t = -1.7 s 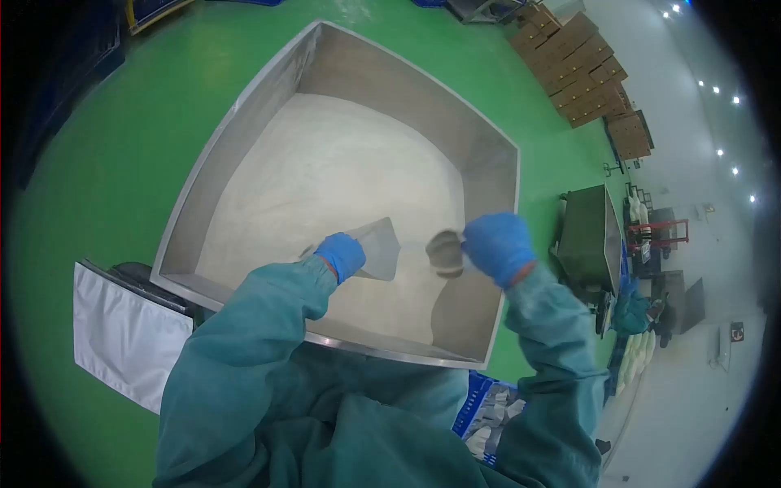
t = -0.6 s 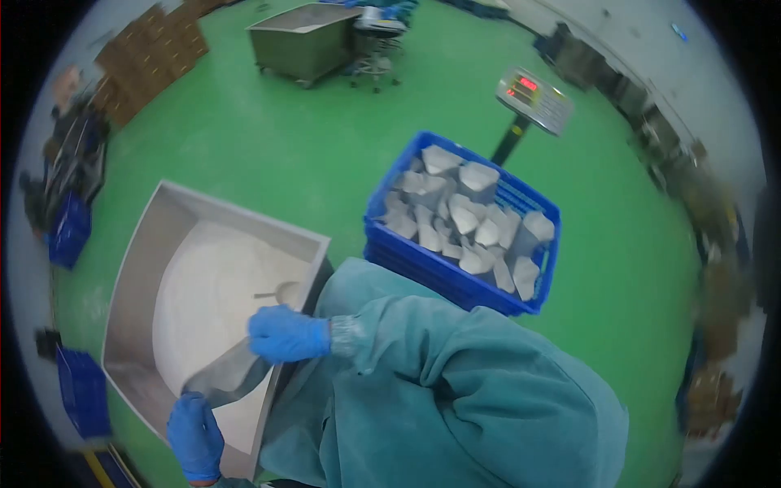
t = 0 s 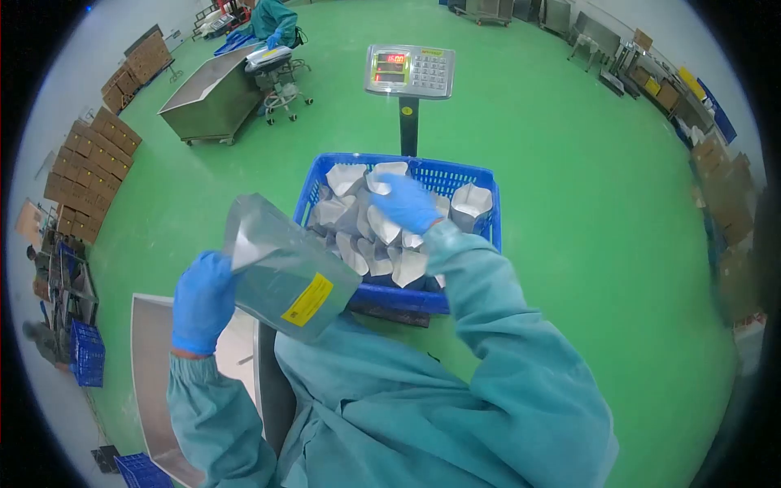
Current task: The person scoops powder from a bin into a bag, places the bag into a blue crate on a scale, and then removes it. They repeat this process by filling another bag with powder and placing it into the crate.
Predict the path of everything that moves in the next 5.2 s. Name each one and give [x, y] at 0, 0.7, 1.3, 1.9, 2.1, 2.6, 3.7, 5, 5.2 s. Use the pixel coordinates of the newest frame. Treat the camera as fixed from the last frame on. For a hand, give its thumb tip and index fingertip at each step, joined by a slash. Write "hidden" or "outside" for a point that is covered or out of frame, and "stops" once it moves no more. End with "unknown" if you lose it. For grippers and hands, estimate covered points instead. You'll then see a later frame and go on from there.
silver foil bag with yellow label: [288, 271] [446, 131] [444, 185] [443, 196] [454, 207] [452, 198] [383, 186] stops
left hand: [228, 272]/[230, 261] [423, 117]/[427, 111] [431, 196]/[433, 184] [253, 338]/[241, 333] [257, 362]/[250, 367] [259, 362]/[254, 372] [271, 450]/[257, 448] outside outside
right hand: [371, 196]/[375, 181] [449, 256]/[450, 260] [449, 260]/[452, 263] [440, 204]/[441, 194] [460, 213]/[459, 206] [447, 207]/[446, 207] [254, 404]/[257, 393] [250, 393]/[258, 385] [250, 392]/[259, 385]

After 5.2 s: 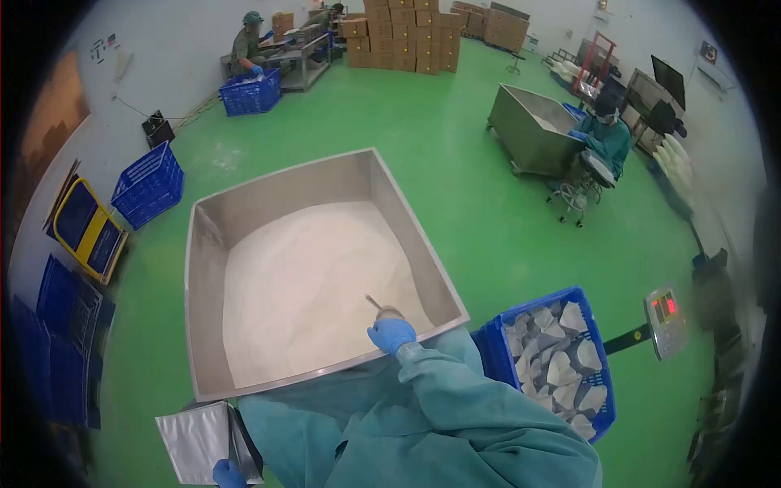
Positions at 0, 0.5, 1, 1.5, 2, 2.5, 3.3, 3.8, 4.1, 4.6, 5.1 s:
metal scoop: [387, 314] [387, 314] [387, 314] [387, 314] [321, 243] [334, 367] [297, 267] [357, 353] [340, 309] [322, 244] [354, 360]
silver foil bag with yellow label: [199, 442] [190, 446] [249, 338] [244, 303] [232, 300] [264, 300] [286, 317] [280, 308] [281, 311] [278, 309] [284, 292]
left hand: [234, 459]/[229, 460] [192, 456]/[197, 470] [271, 373]/[265, 360] [225, 327]/[227, 323] [210, 331]/[215, 317] [255, 325]/[258, 320] [279, 327]/[278, 327] [278, 322]/[277, 322] [279, 326]/[277, 326] [279, 325]/[278, 326] [289, 304]/[286, 304]
right hand: [372, 329]/[379, 332] [369, 330]/[374, 321] [295, 329]/[284, 319] [303, 276]/[300, 266] [344, 238]/[328, 233] [347, 352]/[346, 349] [317, 249]/[296, 246] [361, 335]/[358, 337] [339, 289]/[337, 291] [334, 242]/[315, 235] [355, 337]/[354, 341]

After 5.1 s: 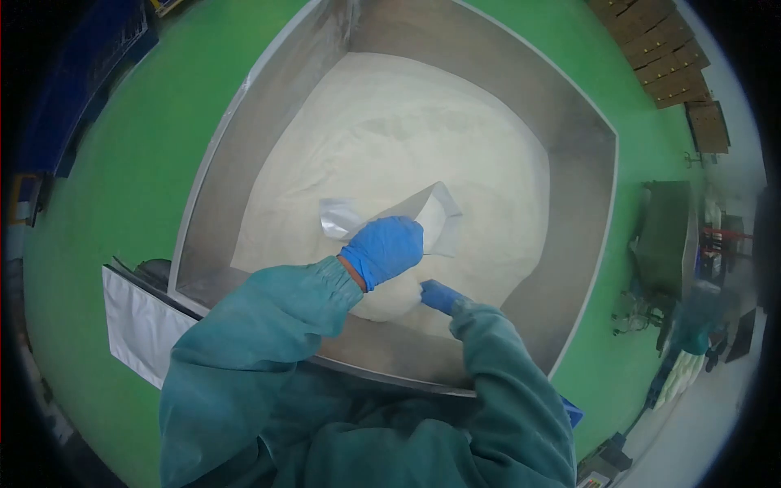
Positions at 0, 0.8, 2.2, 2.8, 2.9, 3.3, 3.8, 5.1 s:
metal scoop: [390, 296] [502, 254] [459, 272] stops
silver foil bag with yellow label: [409, 217] [406, 251] [610, 485] [612, 468] [604, 462] [586, 434] [575, 413] [575, 418]
left hand: [402, 241]/[400, 238] [379, 253]/[379, 247] outside [631, 473]/[634, 472] [618, 465]/[621, 465] [590, 434]/[590, 430] [575, 455]/[595, 444] [377, 361]/[356, 350]
right hand: [422, 297]/[415, 294] [510, 275]/[530, 271] [510, 478]/[510, 480] [538, 419]/[544, 422] [534, 413]/[543, 414] [535, 416]/[543, 414] [556, 412]/[559, 430] [481, 391]/[482, 383]

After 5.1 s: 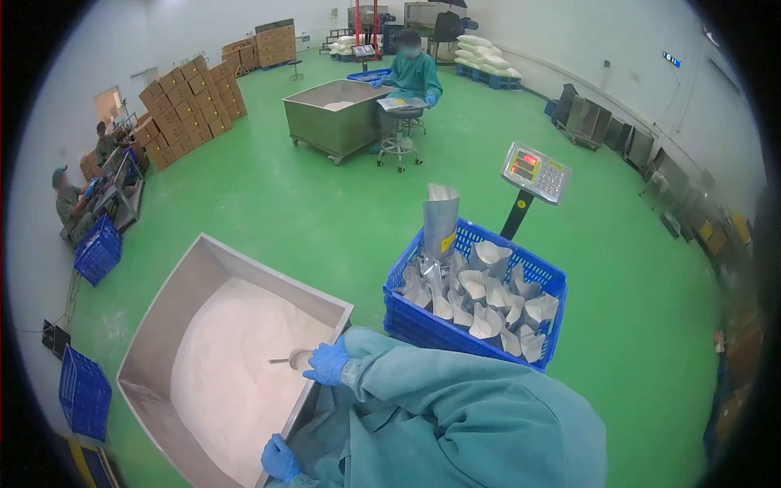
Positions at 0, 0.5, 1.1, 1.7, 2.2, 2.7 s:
left hand: [273, 437]/[278, 446] [242, 466]/[227, 457] [241, 453]/[244, 457] [246, 457]/[251, 467] unknown
right hand: [307, 373]/[318, 367] [298, 376]/[311, 367] [308, 413]/[310, 410] [285, 295]/[291, 303] unknown

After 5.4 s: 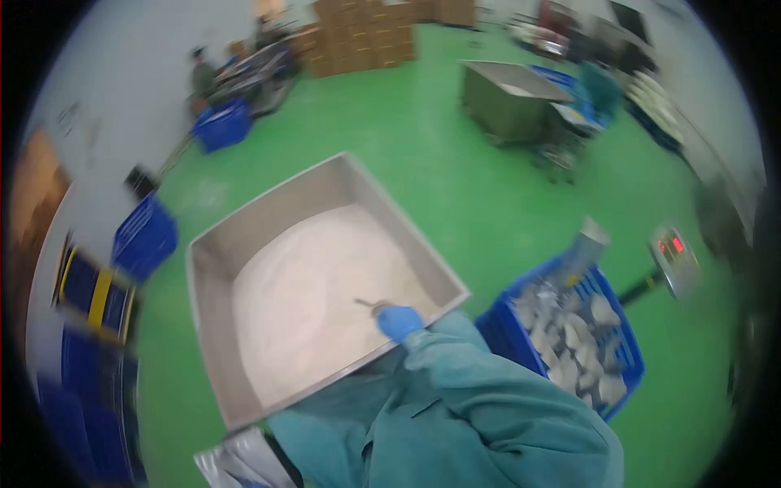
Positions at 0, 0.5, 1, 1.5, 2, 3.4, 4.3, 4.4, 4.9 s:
metal scoop: [379, 309] [379, 309] [379, 309] [379, 309] [379, 309] [379, 309] [379, 309] [379, 309] [361, 276]
silver foil bag with yellow label: hidden [229, 400] [355, 350] [305, 334] [296, 358] [294, 361] [283, 377] [282, 376] [276, 337]

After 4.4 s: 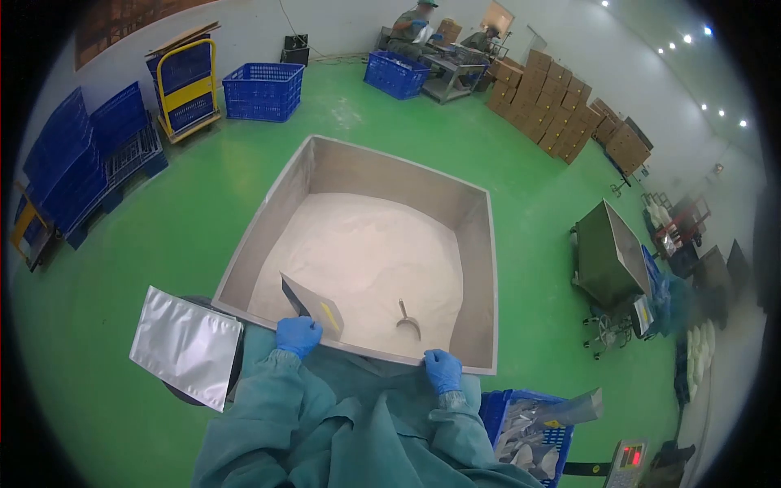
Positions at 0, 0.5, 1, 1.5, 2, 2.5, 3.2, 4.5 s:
metal scoop: [408, 326] [422, 290] [436, 251] [400, 321] [390, 337] [407, 326] [433, 270] [420, 253]
silver foil bag with yellow label: [312, 306] [336, 274] [337, 263] [343, 268] [378, 284] [371, 299] [373, 305] [363, 300]
left hand: [317, 324]/[309, 331] [314, 299]/[318, 297] [318, 287]/[321, 276] [319, 291]/[326, 280] [355, 292]/[359, 290] [363, 313]/[361, 311] [368, 320]/[367, 317] [364, 319]/[362, 318]
right hand: [429, 352]/[429, 354] [396, 317]/[399, 308] [454, 256]/[441, 245] [433, 312]/[423, 302] [404, 337]/[398, 333] [436, 321]/[426, 316] [451, 278]/[439, 267] [447, 257]/[431, 243]

